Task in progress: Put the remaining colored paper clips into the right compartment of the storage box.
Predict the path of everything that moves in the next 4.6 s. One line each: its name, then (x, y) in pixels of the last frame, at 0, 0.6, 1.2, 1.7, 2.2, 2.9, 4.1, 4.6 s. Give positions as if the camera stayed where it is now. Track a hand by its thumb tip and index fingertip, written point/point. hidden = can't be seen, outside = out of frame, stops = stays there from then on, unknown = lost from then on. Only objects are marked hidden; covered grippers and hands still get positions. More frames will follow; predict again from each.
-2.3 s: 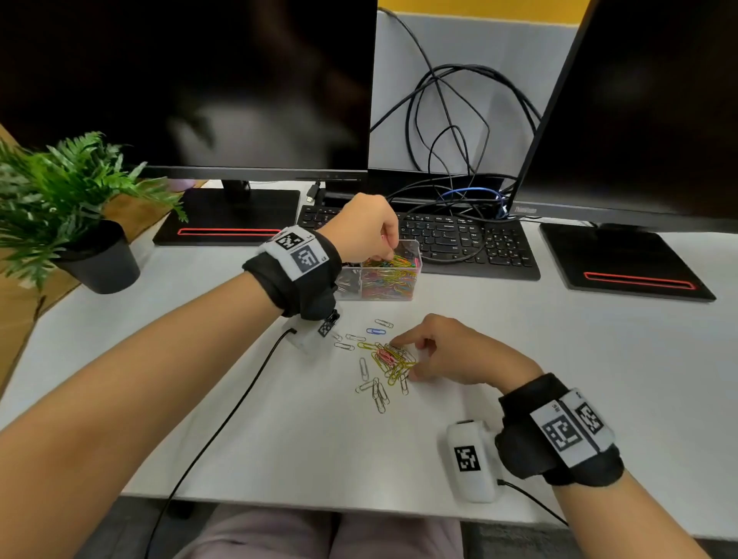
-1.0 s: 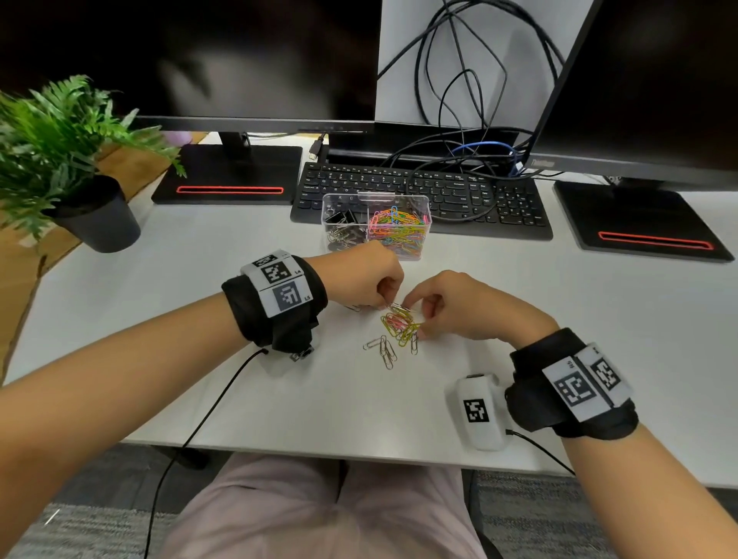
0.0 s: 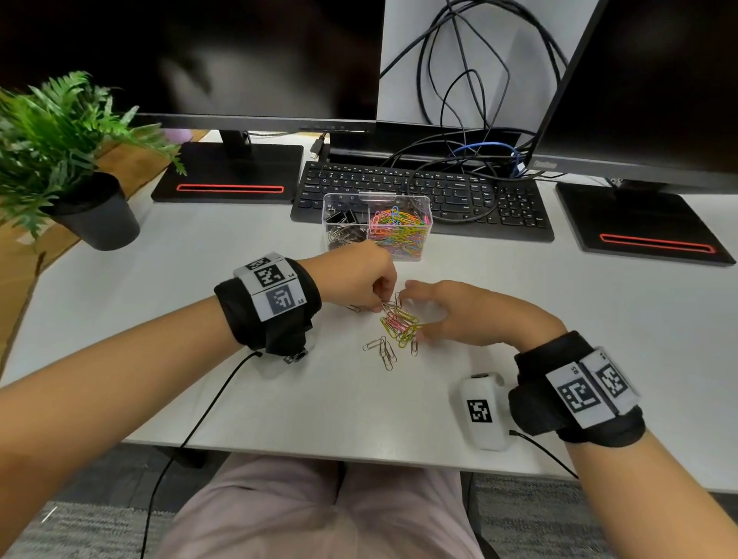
bunch of colored and silver paper clips: (399, 326) (399, 326) (399, 326) (399, 326) (402, 326) (398, 311) (392, 305) (397, 302)
left hand: (381, 305)/(382, 299) (391, 211)/(390, 217) (397, 233)/(397, 216) (341, 290)/(350, 295) (387, 359)/(399, 297) (372, 342)/(378, 283) (353, 244)/(330, 177) (344, 239)/(339, 203)
right hand: (413, 332)/(397, 291) (418, 334)/(397, 303) (419, 337)/(396, 302) (416, 338)/(396, 298) (418, 348)/(417, 286) (404, 340)/(434, 326) (404, 307)/(398, 300) (419, 279)/(404, 281)

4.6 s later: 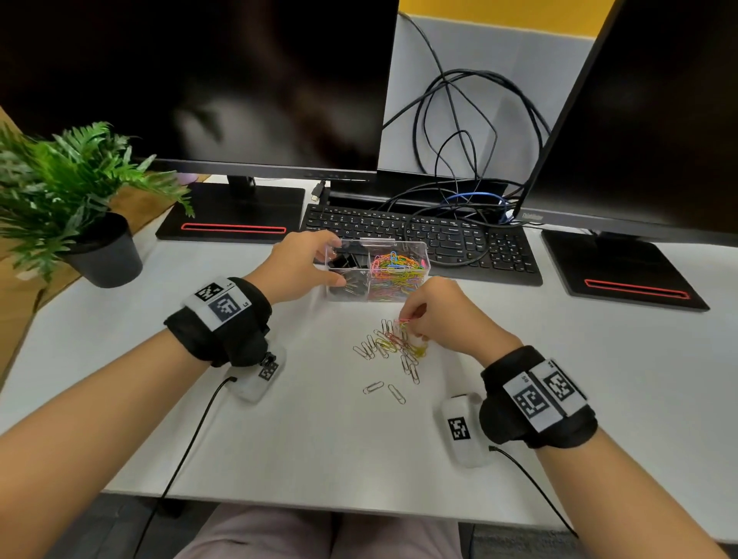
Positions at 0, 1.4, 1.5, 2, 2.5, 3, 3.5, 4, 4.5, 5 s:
bunch of colored and silver paper clips: (395, 343) (393, 346) (393, 345) (384, 344) stops
left hand: (345, 281)/(340, 246) (343, 292)/(335, 272) (343, 293)/(334, 272) (342, 292)/(336, 272) (342, 291)/(335, 272) (342, 290)/(338, 270) (341, 290)/(339, 267) (341, 288)/(337, 267) stops
right hand: (418, 321)/(403, 323) (435, 361)/(427, 342) (426, 361)/(414, 345) (387, 375)/(383, 308) (397, 352)/(387, 348) (411, 337)/(395, 340) (420, 236)/(414, 232) (413, 251)/(385, 252) (402, 333)/(412, 328) (400, 359)/(417, 357)

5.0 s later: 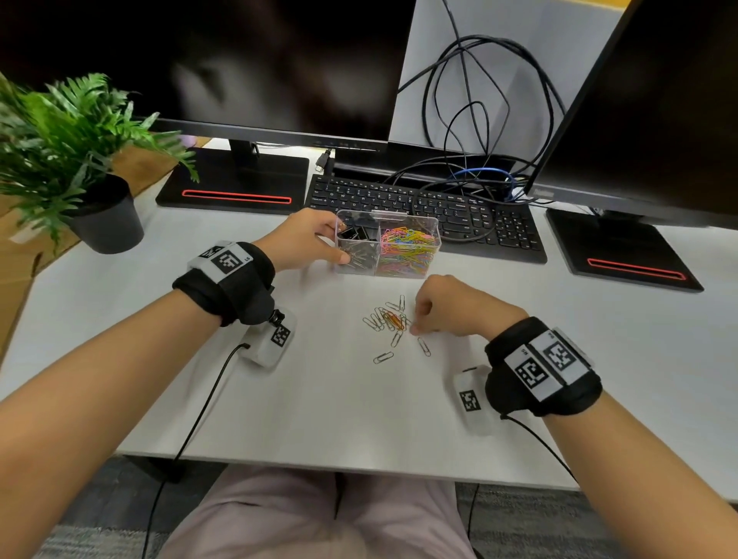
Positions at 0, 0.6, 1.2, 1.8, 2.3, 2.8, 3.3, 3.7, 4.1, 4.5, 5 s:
bunch of colored and silver paper clips: (391, 319) (381, 318) (403, 315) (392, 311) (384, 319) (395, 321) (395, 321) (395, 321) (387, 320) (383, 318) (368, 315)
right hand: (409, 332)/(427, 329) (386, 326)/(368, 301) (420, 345)/(442, 316) (391, 328)/(391, 305) (403, 311)/(392, 311) (415, 257)/(412, 254) (417, 218)/(411, 213) (432, 324)/(439, 319) (410, 318)/(414, 320) (394, 338)/(405, 322) (382, 316)/(374, 311)

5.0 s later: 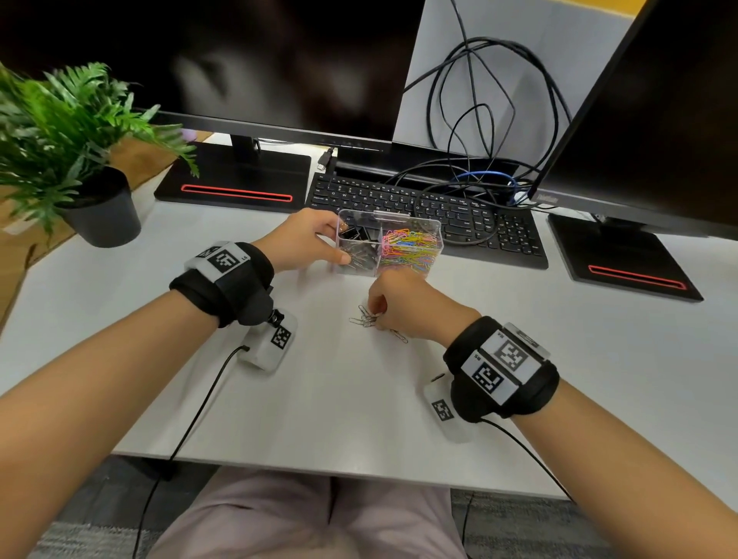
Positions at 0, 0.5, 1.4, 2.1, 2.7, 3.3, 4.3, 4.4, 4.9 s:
right hand: (382, 318)/(373, 313) (390, 312)/(383, 315) (426, 210)/(425, 215) (431, 219)/(427, 212) (391, 328)/(390, 300) (402, 308)/(399, 314) (419, 210)/(413, 209) (411, 216)/(404, 213) (350, 332)/(371, 296)

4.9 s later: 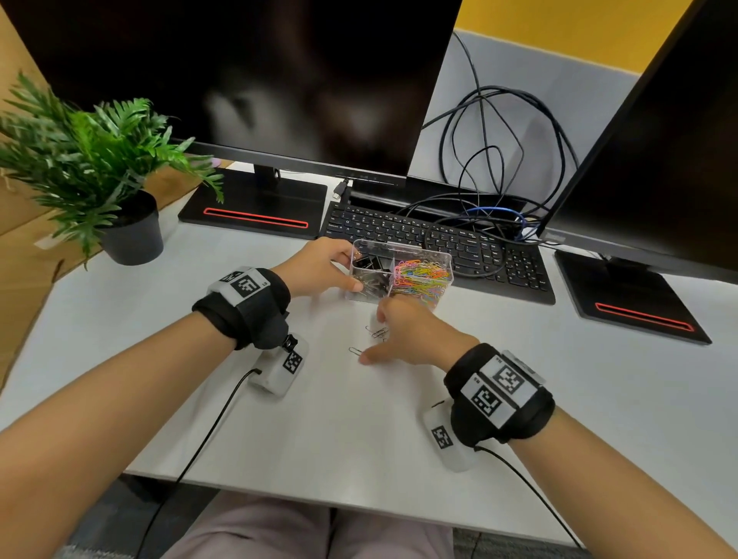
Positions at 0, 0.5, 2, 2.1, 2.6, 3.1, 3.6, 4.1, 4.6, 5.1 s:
bunch of colored and silver paper clips: (369, 340) (359, 346) (354, 347) (361, 350) (384, 350) (384, 347) (383, 345) hidden hidden hidden
right hand: (359, 359)/(380, 324) (378, 332)/(368, 341) (362, 345)/(351, 348) (368, 345)/(361, 351) (396, 364)/(378, 340) (388, 350)/(383, 342) (393, 344)/(392, 349) (414, 289)/(409, 297) (431, 256)/(425, 257) (424, 286)/(428, 243)

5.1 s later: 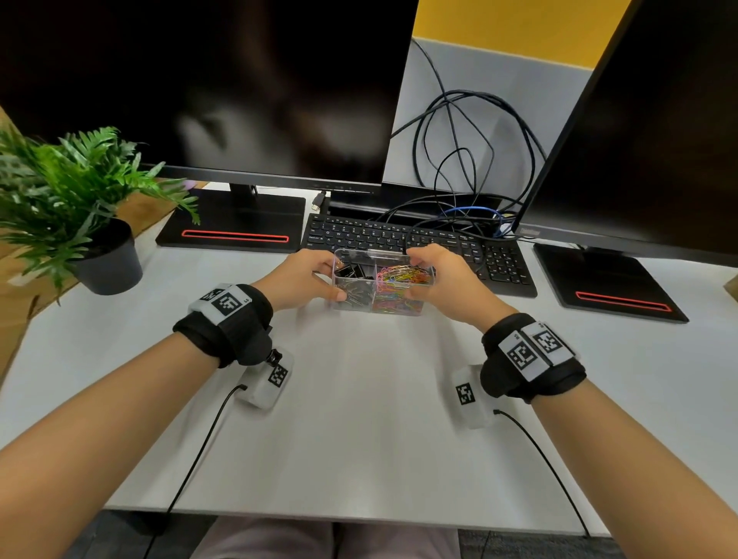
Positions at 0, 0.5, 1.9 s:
clear plastic storage box: (381, 281) (363, 277) (378, 269)
left hand: (348, 298)/(343, 278) (329, 291)/(326, 266) (343, 286)/(338, 265)
right hand: (407, 291)/(407, 248) (387, 281)/(386, 246) (407, 278)/(403, 244)

